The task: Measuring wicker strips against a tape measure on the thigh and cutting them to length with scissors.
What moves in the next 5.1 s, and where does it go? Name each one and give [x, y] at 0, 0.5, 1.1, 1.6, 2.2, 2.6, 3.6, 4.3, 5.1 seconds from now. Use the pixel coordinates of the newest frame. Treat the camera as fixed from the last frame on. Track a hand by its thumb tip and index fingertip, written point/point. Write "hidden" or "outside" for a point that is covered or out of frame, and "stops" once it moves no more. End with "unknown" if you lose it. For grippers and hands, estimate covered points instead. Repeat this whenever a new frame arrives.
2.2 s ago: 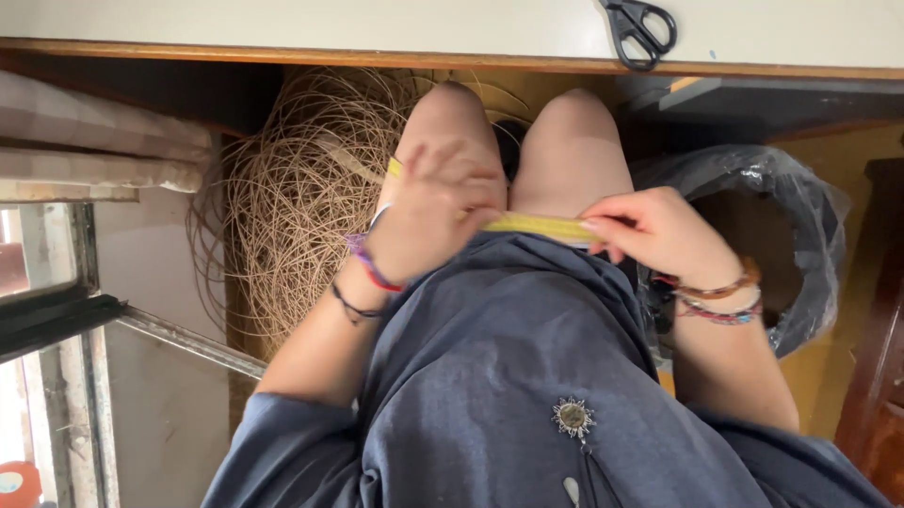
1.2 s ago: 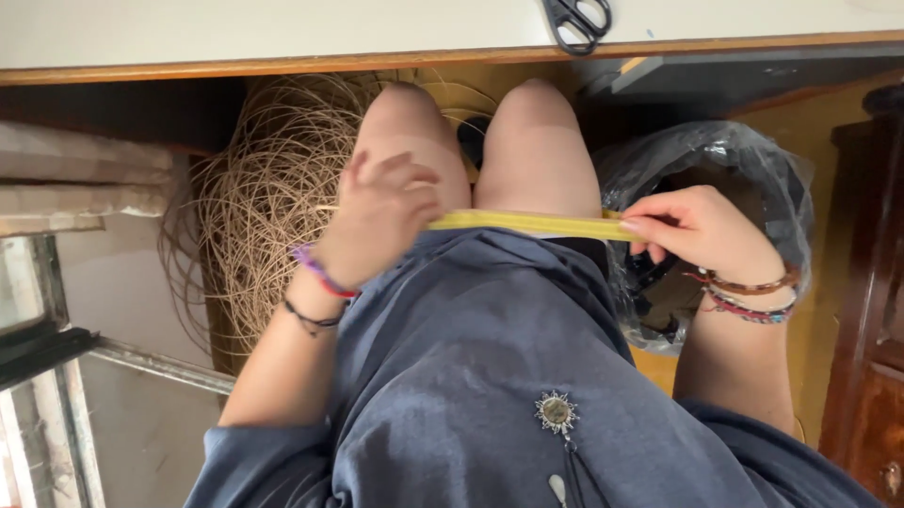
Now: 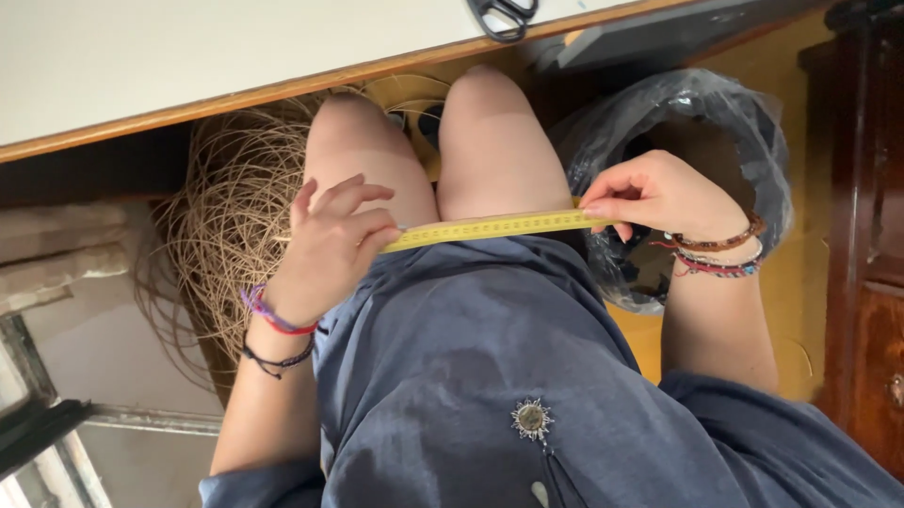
yellow tape measure: [480, 229] [393, 235] [499, 236] [499, 236] [511, 229] [454, 231] stops
thin wicker strip: [487, 219] [530, 230] [506, 226] [511, 224] [542, 209] [532, 208] [479, 205] [493, 190] [477, 185]
left hand: [392, 232]/[395, 237] [533, 242]/[525, 222] [469, 237]/[448, 248] [475, 237]/[455, 247] [492, 223]/[484, 234] [534, 212]/[527, 221] [503, 229]/[459, 172] [467, 255]/[428, 128] [423, 214]/[416, 237]
right hand: [590, 210]/[582, 219] [548, 233]/[546, 233] [585, 216]/[577, 219] [586, 217]/[582, 215] [601, 202]/[597, 208] [542, 212]/[541, 214] [514, 199]/[506, 204] [545, 188]/[539, 190] [523, 180]/[517, 176]

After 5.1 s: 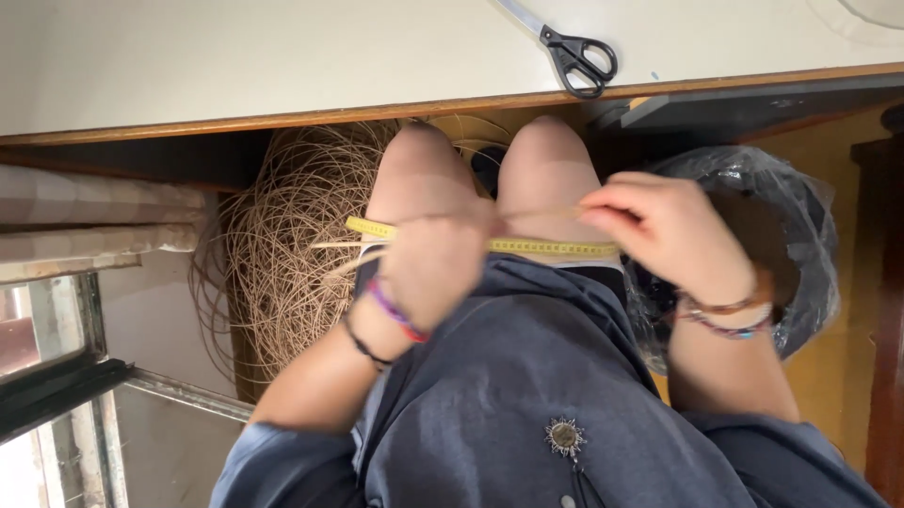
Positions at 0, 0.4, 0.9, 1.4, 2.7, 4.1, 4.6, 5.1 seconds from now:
yellow tape measure: [516, 247] [516, 247] [516, 247] [516, 247] [390, 263] [531, 271] [512, 266] [512, 232]
thin wicker strip: [540, 213] [535, 231] [531, 237] [520, 218] [484, 214] [506, 228] [480, 227] [489, 203]
left hand: [485, 232]/[474, 252] [536, 268]/[546, 185] [533, 262]/[535, 206] [503, 224]/[494, 230] [524, 263]/[511, 248] [544, 268]/[539, 259] [524, 271]/[521, 258] [519, 244]/[510, 229]
right hand: [584, 214]/[579, 210] [535, 239]/[541, 240] [545, 237]/[547, 241] [545, 219]/[536, 213] [528, 222]/[517, 220] [555, 243]/[545, 246] [532, 244]/[524, 244] [521, 218]/[516, 212]

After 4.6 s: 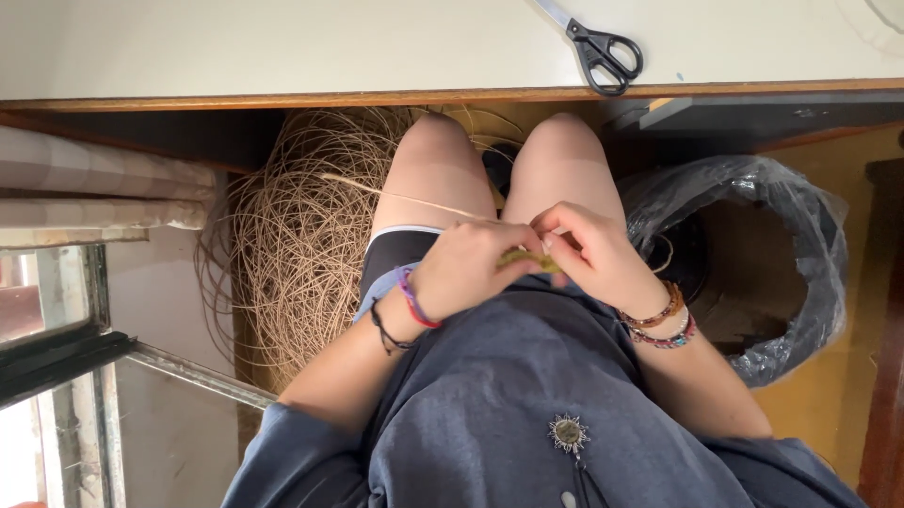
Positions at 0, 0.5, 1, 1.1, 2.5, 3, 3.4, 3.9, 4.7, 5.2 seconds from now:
yellow tape measure: [525, 260] [529, 226] [520, 216] [522, 218] [541, 228] [541, 232] [543, 233] [582, 248] [576, 242] [544, 239]
thin wicker strip: [494, 220] [505, 196] [499, 202] [498, 200] [548, 222] [545, 227] [547, 228] [582, 240] [573, 238] [564, 217]
left hand: [536, 267]/[534, 253] [532, 239]/[524, 223] [524, 213]/[529, 217] [526, 208]/[527, 217] [510, 219]/[507, 214] [487, 222]/[479, 221] [476, 222]/[471, 215] [574, 244]/[563, 244] [564, 246]/[558, 245] [547, 217]/[549, 219]
right hand: [545, 240]/[537, 240] [537, 212]/[532, 206] [528, 207]/[516, 198] [530, 208]/[516, 196] [601, 231]/[593, 231] [617, 240]/[607, 238] [626, 241]/[618, 245] [599, 251]/[586, 250] [581, 242]/[586, 239] [584, 226]/[577, 215]

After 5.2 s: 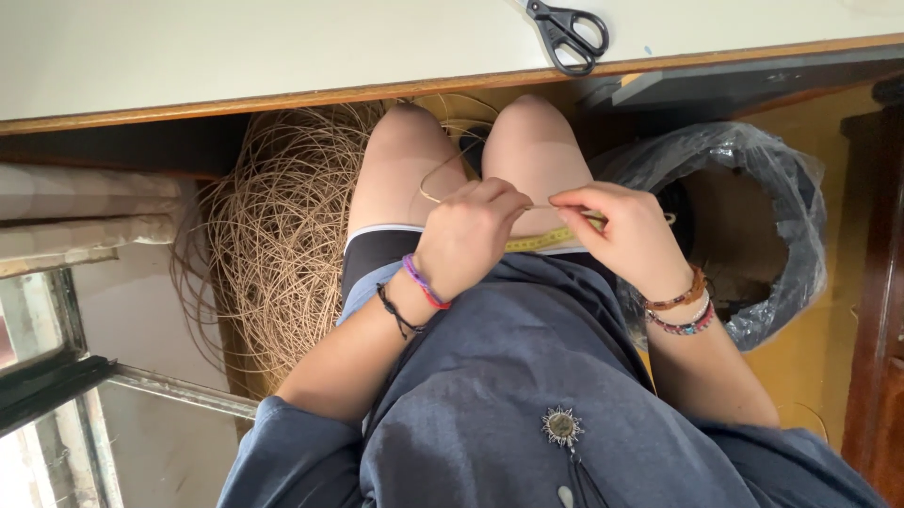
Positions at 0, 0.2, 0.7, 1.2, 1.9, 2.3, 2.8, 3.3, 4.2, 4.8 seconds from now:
black-handled scissors: [558, 27] [558, 27] [548, 20] [589, 36] [541, 179] [542, 179] [538, 197] [547, 88] [535, 35] [535, 35]
thin wicker strip: [541, 206] [527, 178] [503, 123] [494, 116] [511, 158] [510, 157] [519, 166] [453, 129] [496, 120] [491, 139]
left hand: [524, 207]/[526, 209] [496, 182]/[504, 178] [465, 136]/[475, 136] [456, 130]/[468, 131] [489, 163]/[507, 164] [489, 166]/[509, 168] [507, 199]/[499, 226] [459, 117]/[476, 138] [487, 124]/[500, 123] [491, 124]/[491, 146]
right hand: [563, 214]/[554, 203] [566, 173]/[553, 166] [571, 60]/[565, 2] [598, 82]/[601, 38] [522, 239]/[521, 191] [524, 226]/[528, 196] [522, 249]/[532, 224] [547, 151]/[556, 83] [537, 111]/[528, 109] [522, 131]/[510, 143]

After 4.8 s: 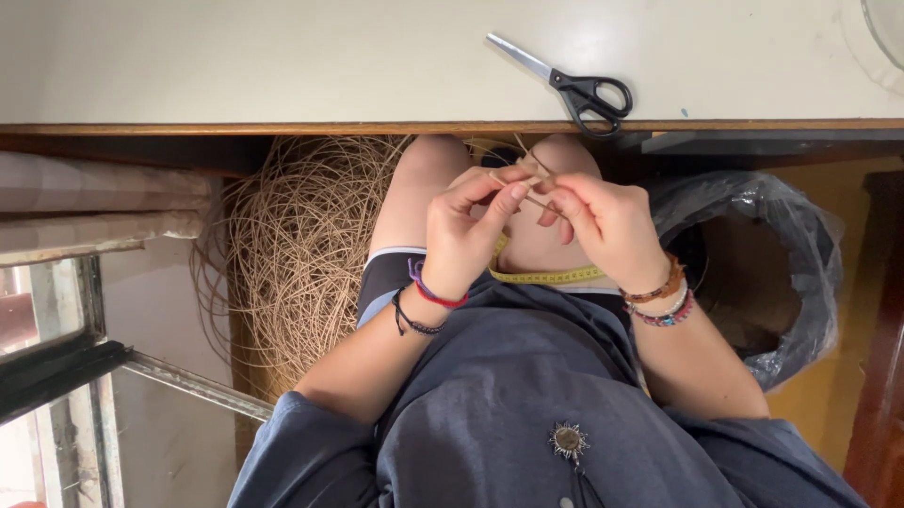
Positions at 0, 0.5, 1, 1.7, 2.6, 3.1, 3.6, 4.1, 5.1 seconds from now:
thin wicker strip: [525, 192] [524, 196] [529, 207] [546, 239] [587, 256] [549, 257] [515, 224] [505, 208] [549, 239]
left hand: [528, 181]/[525, 200] [543, 199]/[537, 210] [541, 210]/[544, 214] [508, 272]/[511, 263] [588, 271]/[589, 227] [555, 296]/[528, 177] [450, 258]/[431, 189] [406, 229]/[382, 233] [490, 242]/[473, 261]
right hand: [555, 187]/[542, 195] [542, 202]/[553, 241] [545, 214]/[569, 253] [604, 248]/[602, 247] [591, 263]/[594, 274] [602, 268]/[602, 265] [657, 249]/[651, 245] [665, 242]/[659, 241] [622, 251]/[617, 243]

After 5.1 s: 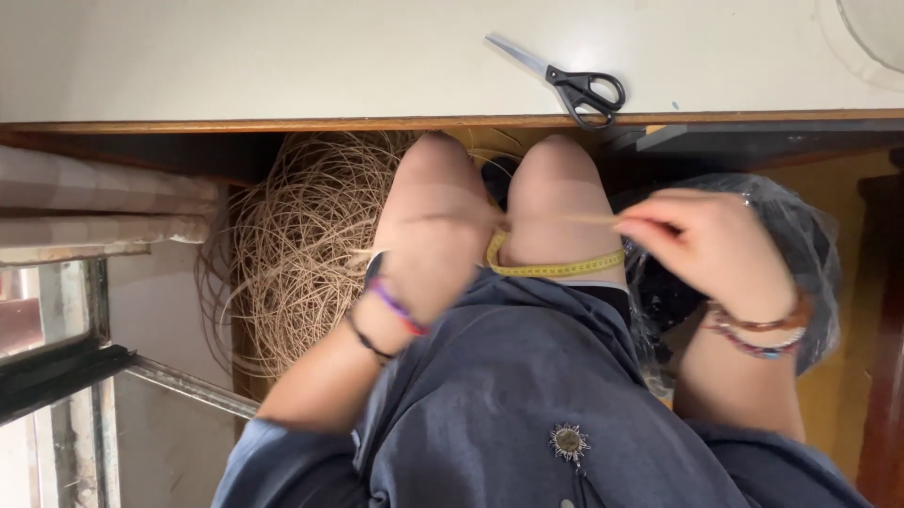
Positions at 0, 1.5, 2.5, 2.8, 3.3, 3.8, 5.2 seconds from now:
black-handled scissors: [571, 86] [571, 86] [571, 86] [570, 80] [559, 121] [589, 256] [577, 144]
thin wicker strip: [551, 219] [531, 233] [531, 203] [508, 186] [495, 181] [503, 181] [505, 181]
left hand: [494, 223]/[477, 242] [519, 269]/[521, 180] [528, 216]/[513, 215] [495, 195]/[491, 198] [478, 194]/[482, 202] [493, 187]/[500, 194] [497, 193]/[510, 204]
right hand: [622, 229]/[617, 222] [564, 233]/[565, 239] [554, 191]/[555, 184] [591, 131]/[593, 65] [566, 149]/[562, 111] [585, 310]/[587, 283] [583, 210]/[581, 140]

